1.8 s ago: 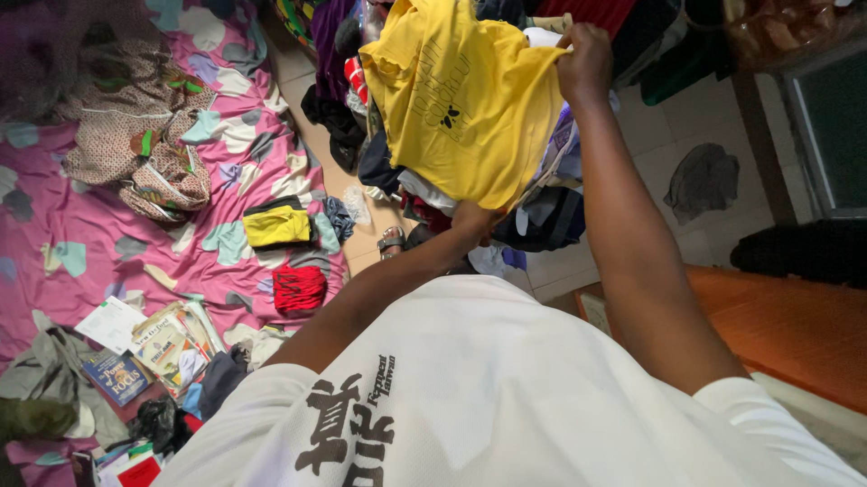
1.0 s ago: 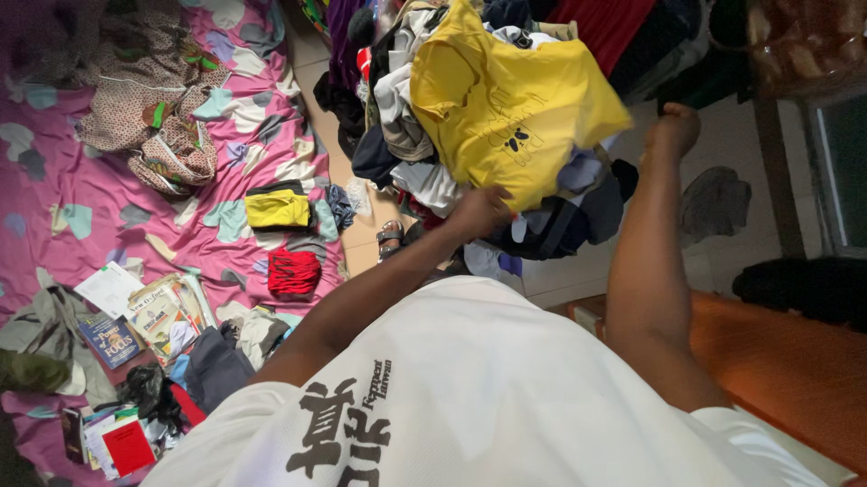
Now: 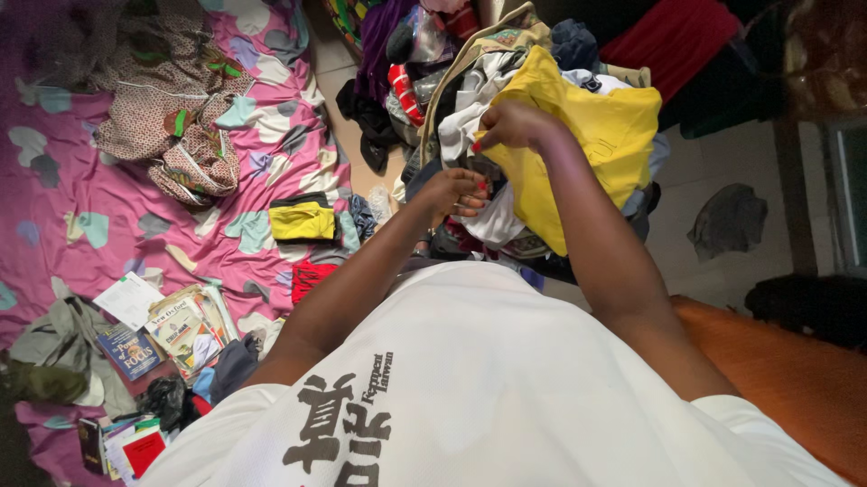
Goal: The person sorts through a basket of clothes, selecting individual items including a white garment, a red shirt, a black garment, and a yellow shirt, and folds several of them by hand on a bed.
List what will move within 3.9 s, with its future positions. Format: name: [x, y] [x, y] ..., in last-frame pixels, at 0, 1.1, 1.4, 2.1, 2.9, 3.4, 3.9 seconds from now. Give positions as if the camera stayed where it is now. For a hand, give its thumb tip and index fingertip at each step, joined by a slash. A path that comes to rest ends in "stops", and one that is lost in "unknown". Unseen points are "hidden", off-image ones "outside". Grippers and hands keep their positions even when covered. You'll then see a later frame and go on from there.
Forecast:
yellow printed shirt: [585, 142] [576, 135] [558, 146] [555, 142] [586, 174] [582, 173] [550, 180]
left hand: [476, 186]/[481, 182] [470, 155]/[493, 169] [455, 163]/[459, 168] [444, 166]/[444, 156] [475, 156]/[476, 157] [468, 174]/[469, 161] [489, 174]/[481, 154]
right hand: [484, 149]/[487, 134] [483, 150]/[484, 153] [552, 57]/[563, 30] [547, 16]/[557, 16] [482, 140]/[497, 136] [489, 169]/[485, 150] [533, 142]/[530, 129]

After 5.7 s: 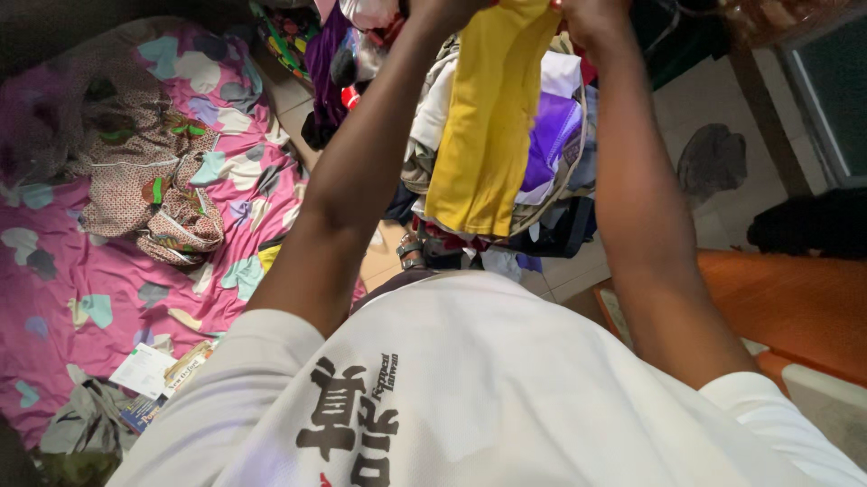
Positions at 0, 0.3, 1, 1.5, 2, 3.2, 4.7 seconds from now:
yellow printed shirt: [488, 115] [484, 132] [482, 178] [478, 185] [491, 166] [469, 140] [470, 177]
right hand: outside [535, 38]/[535, 39] [489, 234]/[487, 213] [492, 152]/[500, 128] [516, 156]/[520, 145] [479, 132]/[501, 83] [487, 176]/[491, 167]

